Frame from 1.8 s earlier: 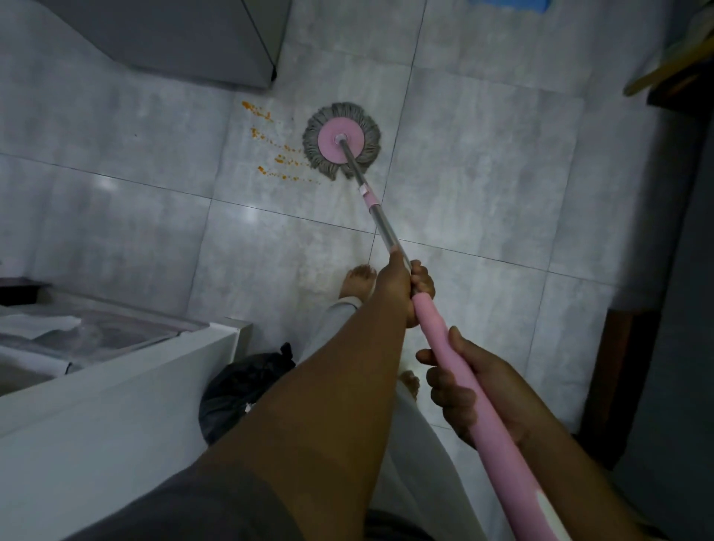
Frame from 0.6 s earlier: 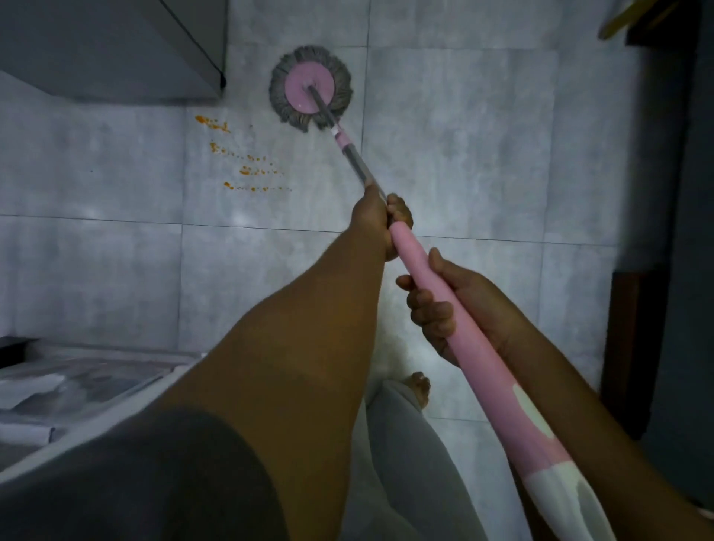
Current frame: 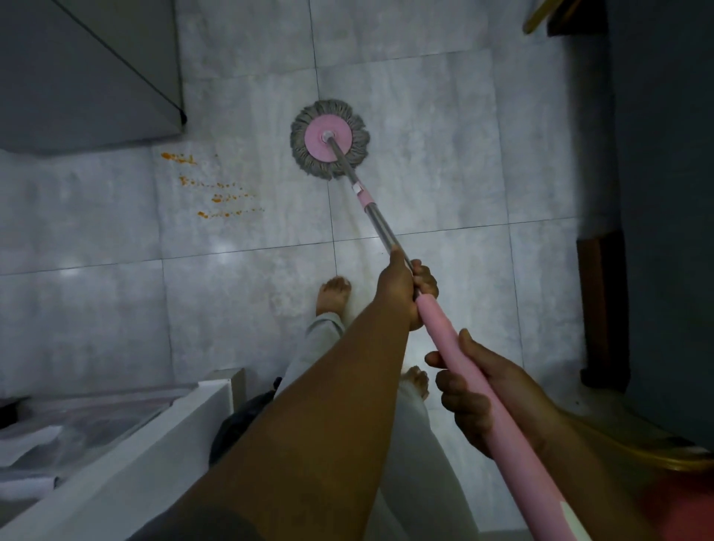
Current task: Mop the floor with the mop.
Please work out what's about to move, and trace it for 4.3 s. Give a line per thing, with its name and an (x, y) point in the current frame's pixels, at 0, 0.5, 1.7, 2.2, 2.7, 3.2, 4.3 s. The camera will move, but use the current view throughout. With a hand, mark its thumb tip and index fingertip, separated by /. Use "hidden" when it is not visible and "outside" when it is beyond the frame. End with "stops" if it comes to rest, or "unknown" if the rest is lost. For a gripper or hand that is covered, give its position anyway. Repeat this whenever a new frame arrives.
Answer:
pink-handled spin mop: (427, 305) (348, 161) (420, 396) (253, 215) (271, 251) (324, 340) (220, 248)
left hand: (405, 244)/(421, 269) (342, 122)/(349, 141) (380, 319)/(401, 349) (241, 179)/(247, 197) (252, 209)/(263, 229) (293, 289)/(306, 311) (203, 214)/(216, 229)
right hand: (459, 331)/(427, 361) (358, 167)/(332, 195) (453, 439)/(432, 492) (251, 216)/(239, 259) (268, 259)/(263, 305) (334, 362)/(332, 417) (210, 249)/(212, 295)

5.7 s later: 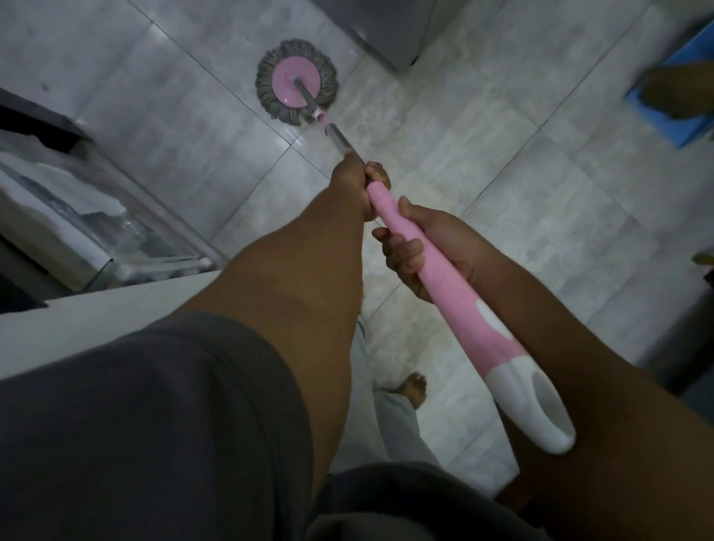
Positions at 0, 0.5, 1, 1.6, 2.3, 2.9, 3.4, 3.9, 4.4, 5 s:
pink-handled spin mop: (379, 194) (499, 390) (483, 253) (437, 254) (528, 364) (553, 220) (524, 391) (416, 313) (297, 103) (404, 188)
left hand: (367, 152)/(368, 167) (474, 310)/(484, 343) (458, 197)/(467, 222) (423, 197)/(426, 222) (507, 288)/(510, 323) (541, 172)/(540, 195) (506, 310)/(510, 344) (397, 248)/(403, 276) (288, 69)/(290, 85) (386, 142)/(393, 164)
right hand: (391, 200)/(378, 236) (531, 433)/(512, 471) (515, 271)/(490, 302) (459, 270)/(443, 309) (569, 402)/(544, 438) (597, 233)/(565, 259) (555, 430)/(533, 470) (434, 340)/(421, 385) (299, 92)/(290, 129) (424, 192)/(411, 231)

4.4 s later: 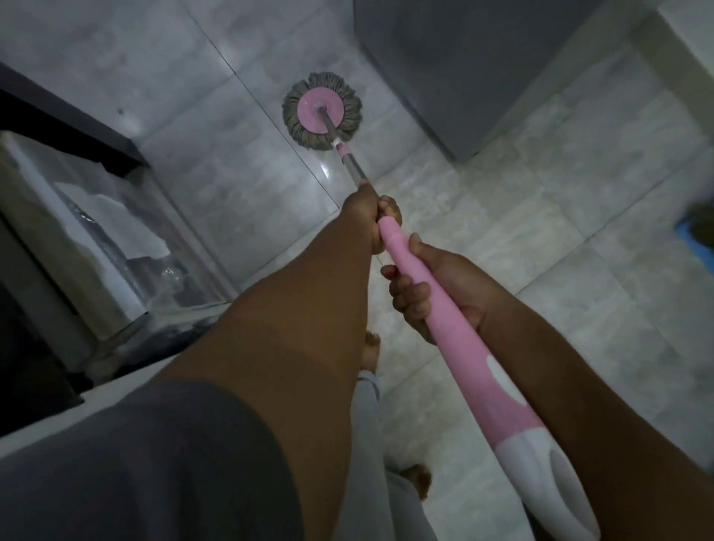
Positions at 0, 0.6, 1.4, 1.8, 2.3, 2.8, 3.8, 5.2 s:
pink-handled spin mop: (389, 229) (493, 350) (488, 193) (420, 73) (516, 242) (438, 169) (369, 81) outside
left hand: (379, 181)/(380, 201) (468, 277)/(476, 307) (460, 150)/(470, 170) (391, 62)/(403, 65) unknown
right hand: (404, 235)/(389, 273) (531, 385)/(513, 431) (518, 195)/(509, 230) (439, 45)/(430, 72) (529, 238)/(516, 288) (463, 159)/(447, 203) (370, 37)/(354, 85) outside

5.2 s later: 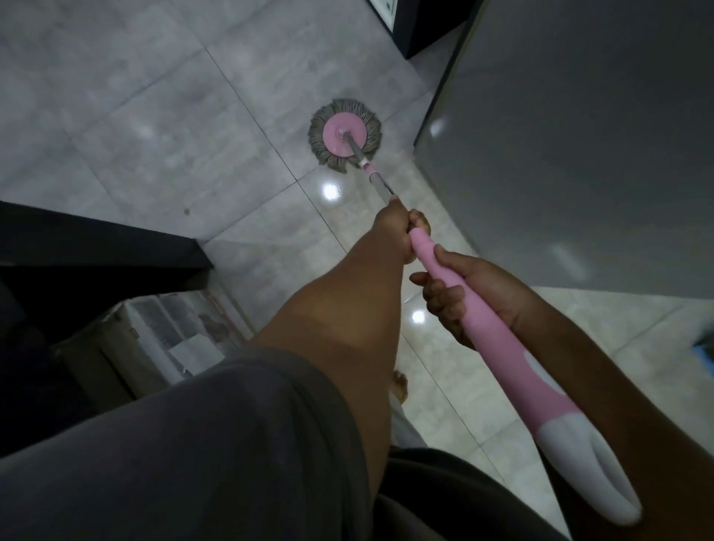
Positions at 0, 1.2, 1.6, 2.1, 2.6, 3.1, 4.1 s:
pink-handled spin mop: (421, 239) (258, 50) (278, 89) (303, 202) (212, 24) outside outside
left hand: (407, 196)/(412, 215) (260, 43)/(265, 49) (278, 77)/(283, 87) (308, 167)/(306, 183) (225, 24)/(223, 30) (225, 2)/(222, 8) outside/(328, 0)
right hand: (428, 248)/(411, 278) (236, 14)/(229, 54) (255, 58)/(249, 102) (283, 199)/(274, 242) outside/(173, 25) outside outside

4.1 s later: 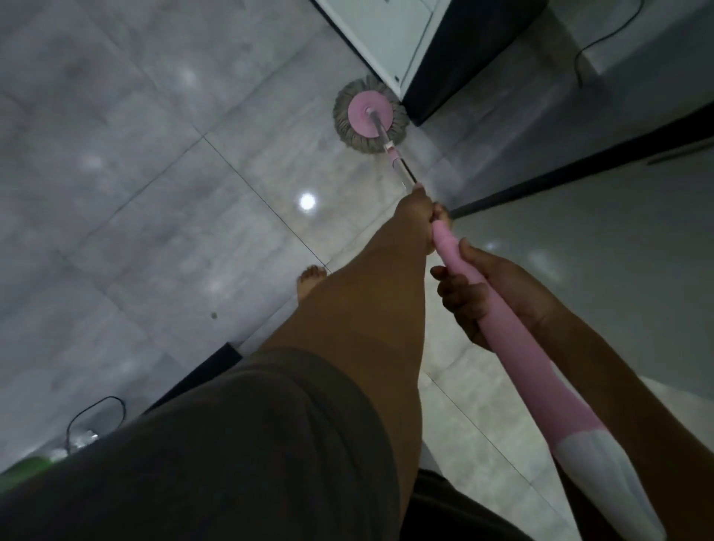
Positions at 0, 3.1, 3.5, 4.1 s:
pink-handled spin mop: (442, 231) (415, 204) (446, 308) (477, 249)
right hand: (457, 243)/(437, 278) (426, 213)/(402, 246) (476, 332)/(447, 370) (498, 253)/(463, 267)

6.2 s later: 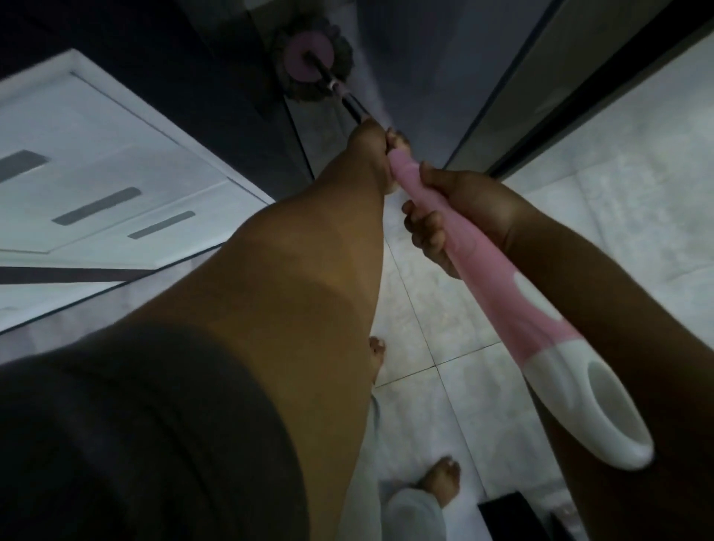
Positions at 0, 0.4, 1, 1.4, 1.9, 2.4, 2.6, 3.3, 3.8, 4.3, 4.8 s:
pink-handled spin mop: (400, 161) (454, 279) outside outside outside outside outside outside outside outside outside
right hand: (409, 164)/(390, 202) (481, 310)/(456, 353) outside outside outside outside outside outside outside outside outside

